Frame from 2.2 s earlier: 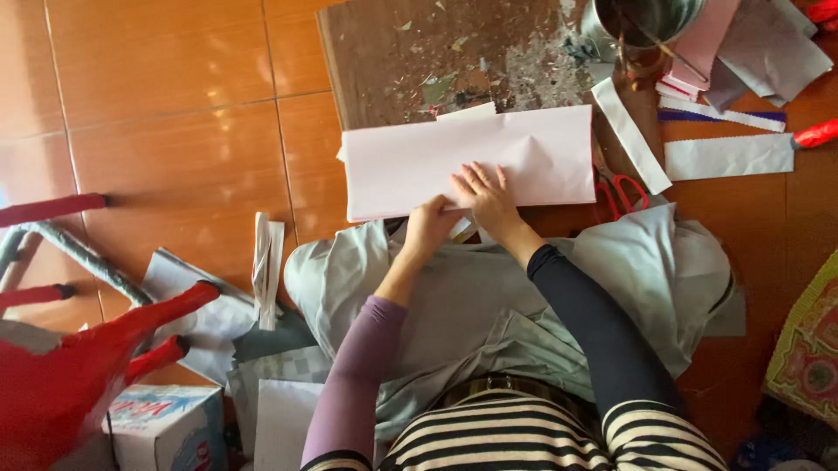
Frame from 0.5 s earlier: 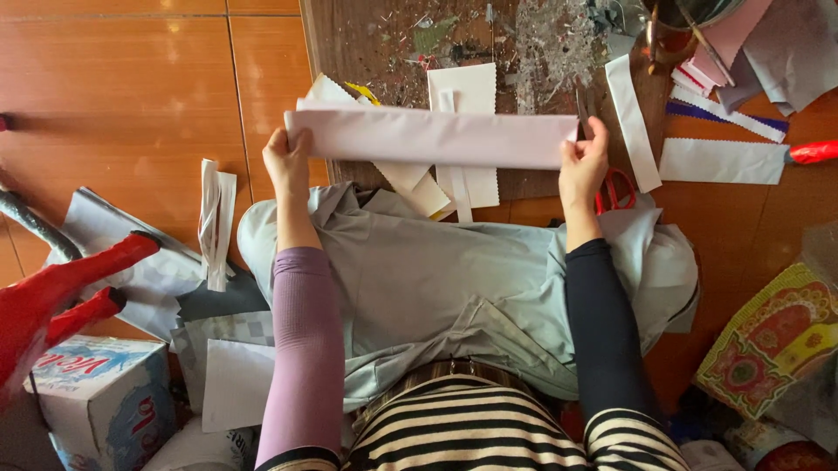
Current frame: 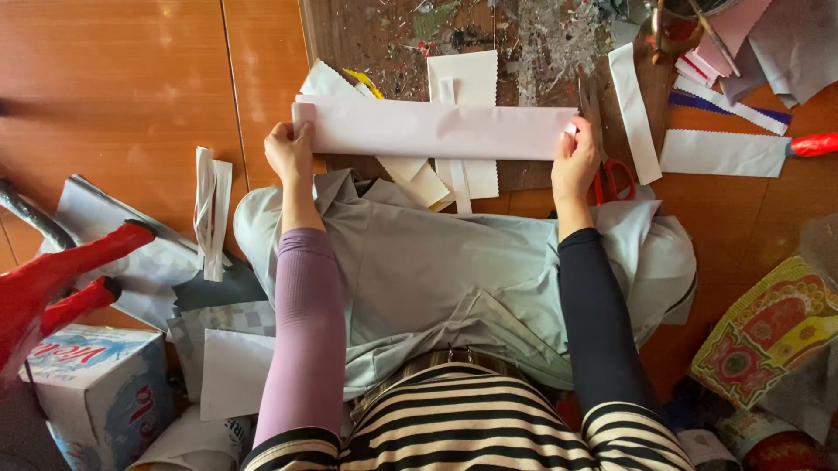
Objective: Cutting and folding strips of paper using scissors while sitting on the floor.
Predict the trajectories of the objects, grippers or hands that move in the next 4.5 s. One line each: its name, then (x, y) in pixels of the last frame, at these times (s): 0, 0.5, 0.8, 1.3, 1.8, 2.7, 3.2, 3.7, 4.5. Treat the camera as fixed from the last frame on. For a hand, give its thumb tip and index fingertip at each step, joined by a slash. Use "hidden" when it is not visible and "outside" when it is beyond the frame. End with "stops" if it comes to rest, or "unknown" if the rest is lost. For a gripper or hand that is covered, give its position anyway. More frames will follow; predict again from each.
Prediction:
left hand: (309, 123)/(302, 129) (309, 118)/(304, 128) (308, 110)/(304, 122) (305, 109)/(305, 124) (353, 116)/(353, 91) (459, 151)/(443, 111) stops
right hand: (566, 133)/(573, 118) (561, 136)/(569, 122) (564, 135)/(570, 119) (562, 137)/(569, 121) (560, 137)/(568, 120) (567, 138)/(574, 126) (569, 138)/(576, 131) stops

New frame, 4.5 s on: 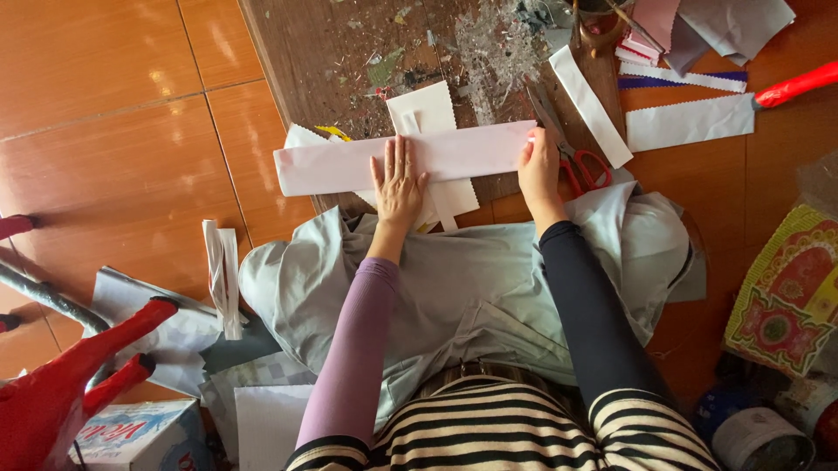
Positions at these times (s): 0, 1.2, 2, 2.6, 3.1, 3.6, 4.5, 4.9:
large pale pink folded paper: (407, 158) (409, 158) (401, 154) (396, 159) (391, 157) (392, 155) (388, 146) (388, 83)
left hand: (427, 170)/(406, 138) (430, 177)/(408, 138) (379, 182)/(349, 136) (326, 195)/(280, 145) (280, 196)/(265, 146) (329, 169)/(320, 130) (380, 164)/(382, 137) (334, 130)/(332, 120)
right hand: (529, 144)/(531, 133) (530, 143)/(532, 132) (444, 172)/(461, 124) (446, 174)/(471, 126) (446, 172)/(467, 122) (447, 169)/(467, 118) (451, 165)/(460, 112) (497, 154)/(517, 123)

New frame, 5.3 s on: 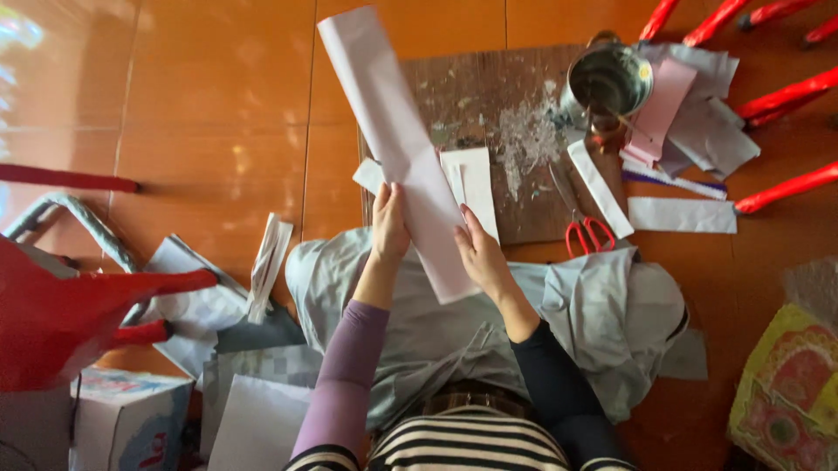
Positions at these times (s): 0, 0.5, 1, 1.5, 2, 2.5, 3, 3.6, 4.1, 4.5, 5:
large pale pink folded paper: (398, 154) (377, 193) (333, 172) (348, 199) (362, 201) (375, 212) (381, 217) (385, 217) (386, 218) (370, 194) (327, 189)
red-handled scissors: (579, 215) (579, 215) (579, 215) (598, 227) (532, 241) (474, 257) (480, 260) (486, 266) (495, 258) (569, 237) (575, 229)
left hand: (398, 183)/(404, 168) (357, 189)/(362, 179) (424, 209)/(431, 195) (423, 210)/(428, 210) (440, 212)/(440, 212) (457, 214)/(459, 213) (466, 218)/(469, 218) (464, 218)/(468, 220) (470, 224)/(474, 227) (462, 212)/(463, 210) (444, 203)/(443, 199)
right hand: (457, 226)/(462, 204) (467, 258)/(466, 250) (475, 199)/(475, 204) (602, 249)/(611, 228) (525, 258)/(529, 248) (461, 256)/(463, 257) (462, 255)/(466, 262) (470, 264)/(471, 266) (479, 251)/(479, 257) (549, 235)/(559, 234) (506, 227)/(513, 231)

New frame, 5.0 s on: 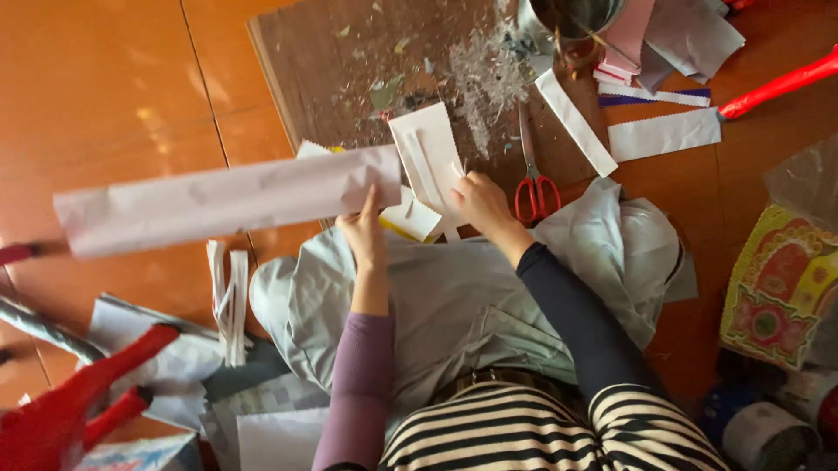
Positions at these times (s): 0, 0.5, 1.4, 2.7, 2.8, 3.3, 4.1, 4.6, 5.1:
large pale pink folded paper: (229, 199) (268, 141) (461, 131) (461, 131) (461, 131) (447, 134) (417, 145) (427, 113) (390, 98)
red-handled scissors: (533, 175) (533, 175) (533, 175) (533, 175) (533, 175) (533, 175) (505, 196) (509, 187) (459, 257)
narrow white paper strip: (431, 181) (431, 181) (395, 216) (377, 245) (363, 269) (361, 291) (348, 295) (318, 299) (244, 441)
small bunch of pink paper trimmings: (460, 171) (487, 84) stops
left hand: (374, 188)/(372, 181) (405, 188)/(402, 179) (406, 212)/(407, 205) (388, 201)/(403, 192) (385, 204)/(398, 192) (375, 206)/(377, 205) (362, 211)/(364, 210) (356, 217)/(357, 218) (318, 260)/(331, 261)
right hand: (450, 190)/(459, 191) (474, 134)/(460, 140) (424, 219)/(429, 203) (415, 232)/(412, 224) (410, 246)/(404, 238) (479, 241)/(488, 194) (497, 207)/(517, 191) (506, 209)/(525, 181) (455, 304)/(442, 262)

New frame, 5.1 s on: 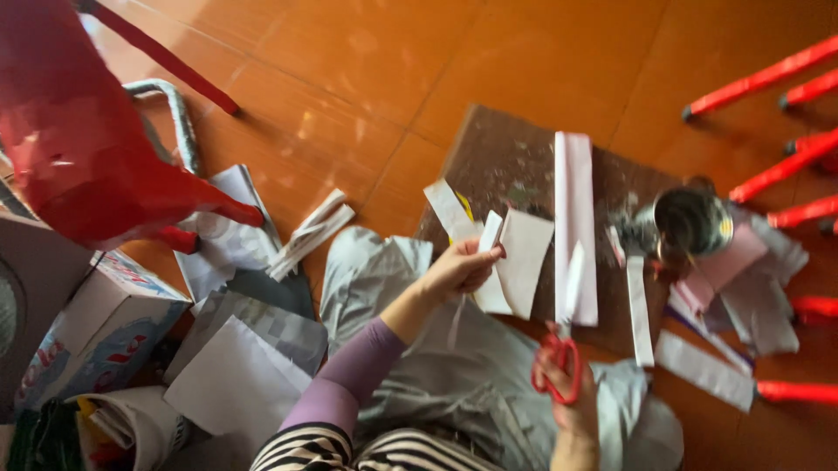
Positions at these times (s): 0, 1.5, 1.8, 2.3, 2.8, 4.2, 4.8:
red-handled scissors: (564, 332) (538, 311) (530, 315) (568, 289) (605, 265) (463, 310) (466, 311)
narrow white paper strip: (477, 268) (506, 279) (503, 280) (523, 307) (521, 292) (432, 206) (443, 230)
left hand: (494, 248)/(498, 256) (501, 283)/(490, 297) (498, 280)/(484, 296) (510, 317)/(510, 322) (484, 313)/(484, 322) (425, 203)/(444, 216) (431, 209)/(449, 219)
right hand: (544, 359)/(547, 327) (583, 336)/(512, 315) (570, 333)/(510, 324) (536, 309)/(551, 287) (562, 277)/(586, 255) (449, 325)/(454, 311) (447, 321)/(456, 312)

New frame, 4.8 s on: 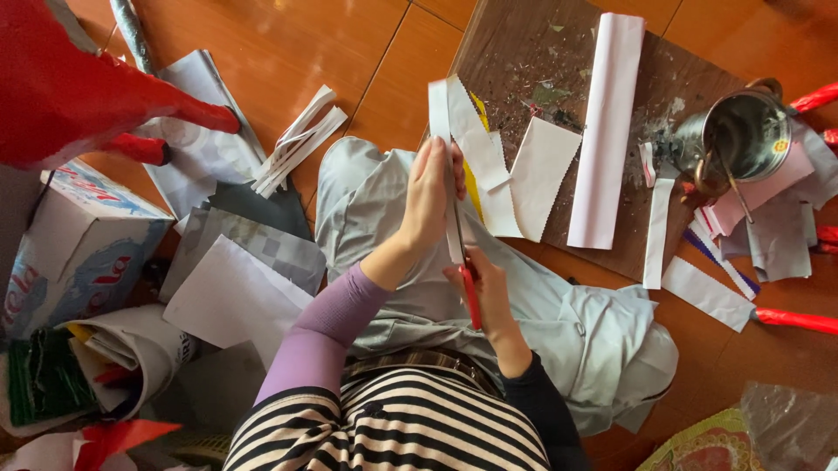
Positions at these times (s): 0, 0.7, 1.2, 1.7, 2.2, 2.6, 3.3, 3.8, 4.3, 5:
red-handled scissors: (465, 258) (466, 263) (477, 263) (483, 255) (488, 250) (532, 226) (471, 252) (469, 249) (467, 241) (465, 249)
narrow white paper strip: (446, 167) (450, 204) (468, 212) (480, 216) (486, 208) (517, 190) (454, 102) (458, 107) (465, 128) (454, 167)
left hand: (434, 140)/(455, 154) (435, 139)/(452, 158) (459, 160)/(460, 162) (478, 179)/(476, 184) (489, 200)/(486, 199) (484, 215)/(486, 231) (453, 104)/(470, 118) (457, 111)/(470, 129) (453, 121)/(472, 143) (448, 103)/(461, 123)
right hand: (444, 269)/(454, 258) (443, 270)/(451, 256) (456, 268)/(462, 261) (464, 256)/(469, 244) (466, 250)/(477, 243) (518, 238)/(509, 229) (455, 272)/(456, 249) (446, 262)/(455, 242) (444, 253)/(461, 240) (441, 263)/(459, 251)

